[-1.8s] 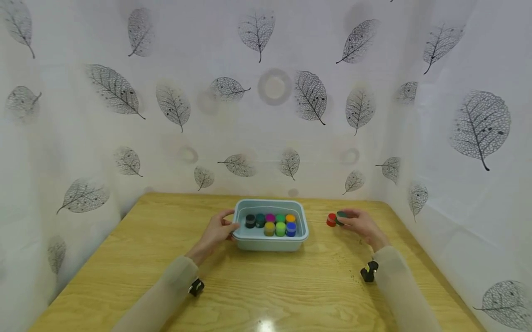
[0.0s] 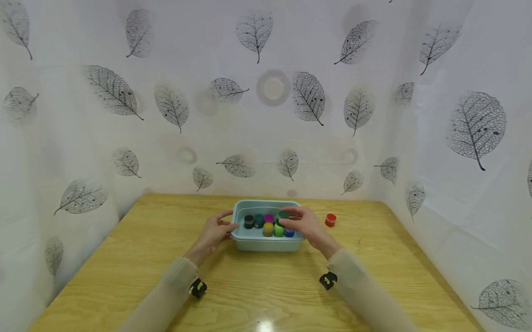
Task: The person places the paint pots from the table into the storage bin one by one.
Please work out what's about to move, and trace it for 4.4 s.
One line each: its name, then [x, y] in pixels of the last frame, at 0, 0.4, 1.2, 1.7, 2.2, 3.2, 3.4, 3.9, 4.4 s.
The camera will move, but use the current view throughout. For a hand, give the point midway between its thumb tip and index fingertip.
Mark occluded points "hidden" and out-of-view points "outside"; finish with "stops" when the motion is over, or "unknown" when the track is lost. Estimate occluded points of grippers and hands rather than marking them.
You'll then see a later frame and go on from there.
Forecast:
dark green paint pot: [283, 219] [272, 219] [262, 221] [257, 223] [258, 229] stops
right hand: [280, 217] [268, 218] [259, 219] [254, 223] [256, 228] [258, 226] [258, 225] [257, 223] [261, 220]

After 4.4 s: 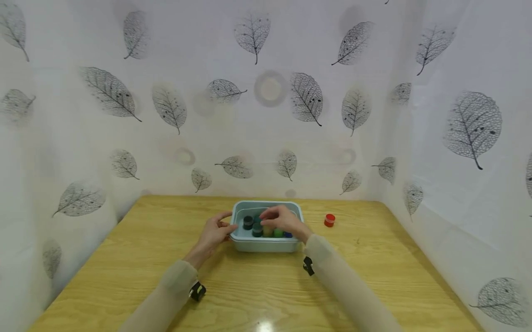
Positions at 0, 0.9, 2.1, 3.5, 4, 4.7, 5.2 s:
red paint pot: [329, 219] [329, 219] [329, 219] [329, 220] [330, 220] [314, 215] [311, 208]
right hand: [260, 221] [280, 213] [318, 211] [328, 219] [328, 218] [312, 215] [308, 206]

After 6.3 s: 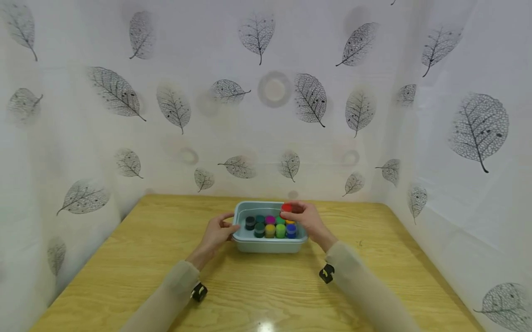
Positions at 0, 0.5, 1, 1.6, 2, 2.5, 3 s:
red paint pot: [287, 210] [271, 216] [259, 221] [252, 226] [250, 229] stops
right hand: [282, 209] [266, 217] [255, 222] [248, 227] [247, 230] [247, 228] [250, 223]

